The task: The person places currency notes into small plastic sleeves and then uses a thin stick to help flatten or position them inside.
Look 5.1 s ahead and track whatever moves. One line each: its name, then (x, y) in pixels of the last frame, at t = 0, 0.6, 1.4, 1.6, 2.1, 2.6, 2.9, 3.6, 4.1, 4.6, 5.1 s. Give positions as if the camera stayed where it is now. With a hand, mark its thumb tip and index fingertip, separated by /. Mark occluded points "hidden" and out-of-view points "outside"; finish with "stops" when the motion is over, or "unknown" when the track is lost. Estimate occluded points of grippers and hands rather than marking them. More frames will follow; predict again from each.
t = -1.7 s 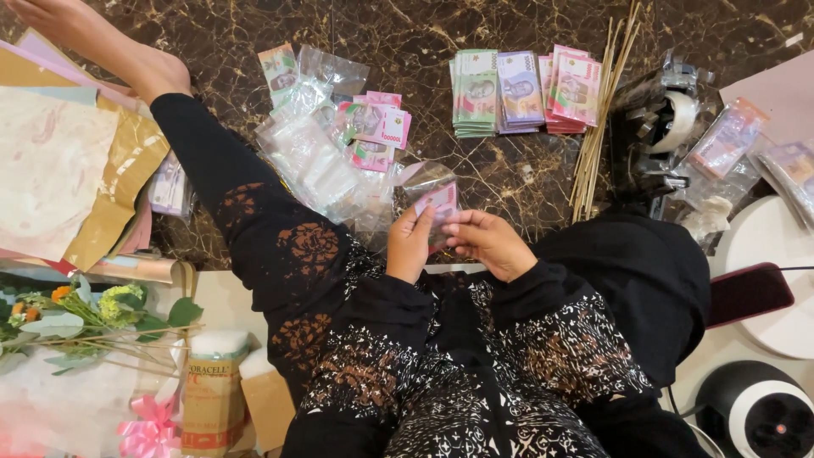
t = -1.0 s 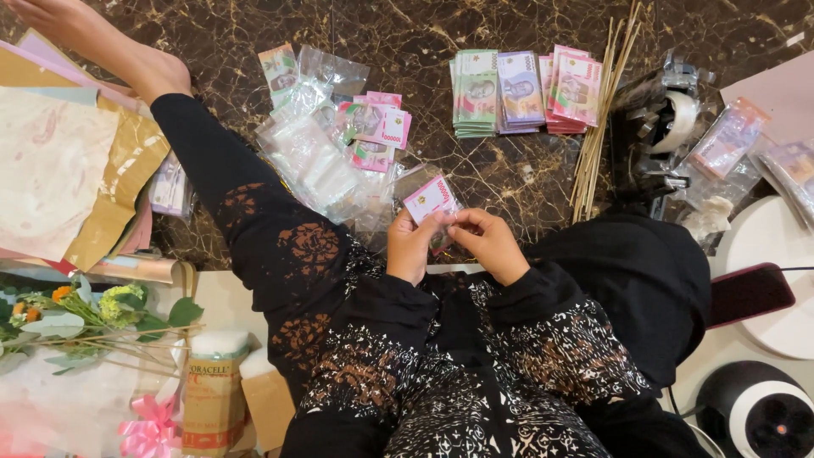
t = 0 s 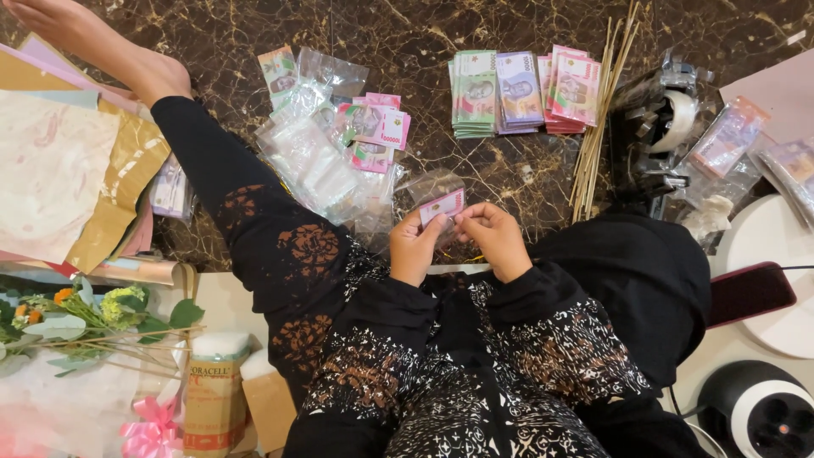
pink banknote: (443, 212) (444, 219) (451, 225) (451, 225) (452, 224) (452, 223) (451, 218) (461, 210) stops
clear plastic sleeve: (434, 197) (436, 203) (444, 206) (444, 206) (442, 203) (444, 205) (445, 203) (457, 201) (454, 200) (449, 197) (448, 192)
left hand: (446, 220)/(442, 208) (439, 215)/(439, 208) (439, 215)/(442, 211) (441, 215)/(442, 212) (438, 215)/(442, 218) (443, 216)/(445, 221) (447, 219)/(447, 215) (460, 219)/(457, 226) (441, 211)/(428, 201) (437, 217)/(435, 210) (442, 216)/(440, 209)

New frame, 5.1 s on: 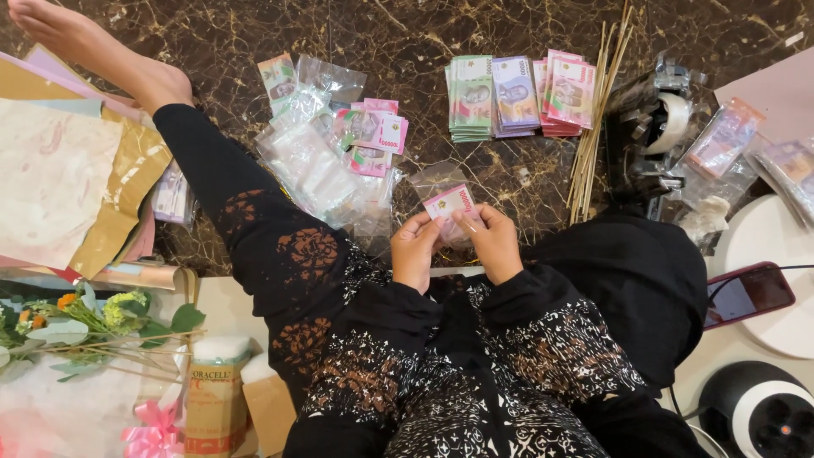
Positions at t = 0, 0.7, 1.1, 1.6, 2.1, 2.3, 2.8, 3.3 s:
pack of clear plastic sleeves: (309, 169) (309, 169) (309, 169) (309, 169) (309, 169) (309, 169) (308, 180) (382, 206)
left hand: (440, 221)/(438, 214) (445, 222)/(442, 214) (443, 222)/(440, 215) (444, 222)/(441, 215) (433, 213)/(423, 205) (363, 211)/(351, 221) (330, 195)/(340, 203) (394, 237)/(394, 235)
right hand: (451, 213)/(458, 219) (452, 211)/(458, 221) (445, 216)/(454, 224) (453, 215)/(460, 224) (458, 212)/(462, 219) (466, 211)/(469, 215) (472, 239)/(477, 212) (442, 224)/(444, 209)

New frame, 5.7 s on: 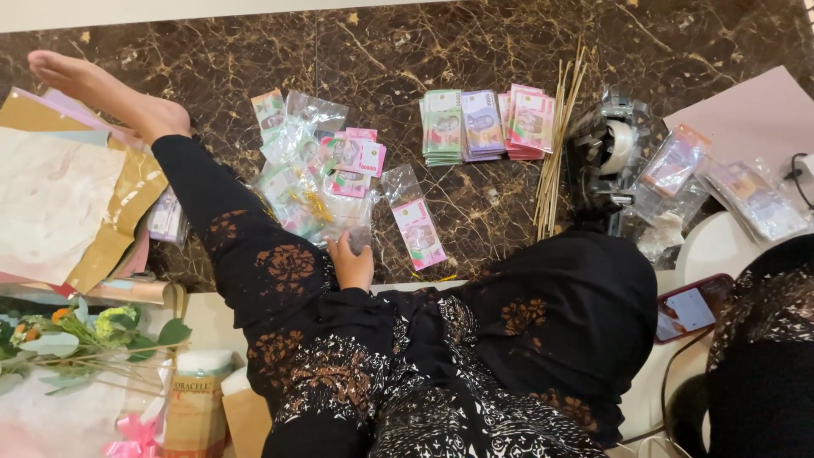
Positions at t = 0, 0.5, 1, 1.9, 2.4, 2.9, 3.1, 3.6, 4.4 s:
clear plastic sleeve: (412, 218) (412, 218) (413, 217) (404, 215) (418, 221) (421, 236) (421, 235) (418, 225) (416, 226)
left hand: (367, 246)/(346, 232) (366, 248)/(347, 232) (408, 254)/(405, 238) (405, 230)/(405, 234) (423, 238)/(422, 237) (426, 242)/(418, 227) (426, 244)/(416, 228) (427, 240)/(421, 234) (414, 237)/(410, 230)

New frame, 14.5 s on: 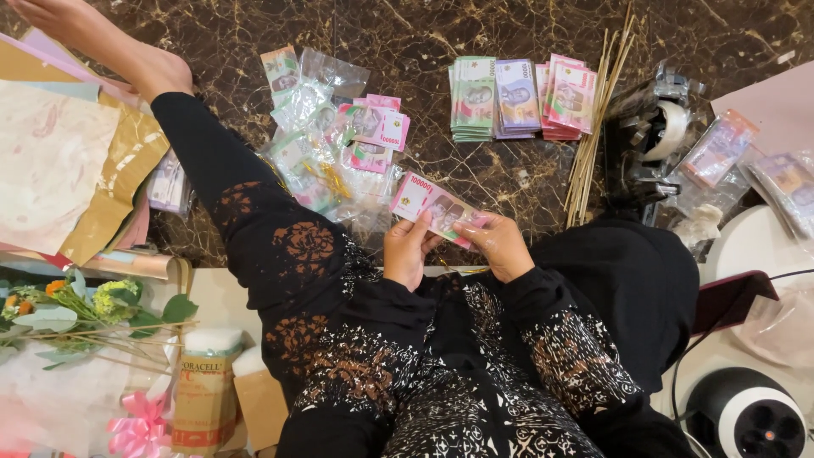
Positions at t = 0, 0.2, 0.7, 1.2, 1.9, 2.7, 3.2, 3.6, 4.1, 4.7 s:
pink banknote: (439, 211) (439, 211) (439, 211) (438, 211) (443, 201) (416, 197) (429, 201) (460, 206) (467, 211) (461, 212)
clear plastic sleeve: (439, 211) (439, 211) (439, 211) (438, 211) (448, 205) (430, 201) (434, 204) (460, 203) (467, 211) (461, 212)
left hand: (427, 214)/(430, 215) (426, 215)/(429, 216) (427, 216)/(431, 217) (429, 217)/(432, 217) (426, 216)/(403, 207) (429, 220)/(405, 194) (441, 226)/(418, 194) (461, 236)/(458, 198) (447, 232)/(454, 204) (447, 237)/(445, 199)
right hand: (456, 227)/(469, 228) (455, 226)/(467, 227) (454, 228)/(465, 225) (453, 228)/(465, 224) (456, 220)/(467, 216) (499, 197)/(467, 201) (471, 218)/(470, 211) (455, 224)/(459, 216) (455, 225)/(461, 212) (467, 219)/(468, 218)

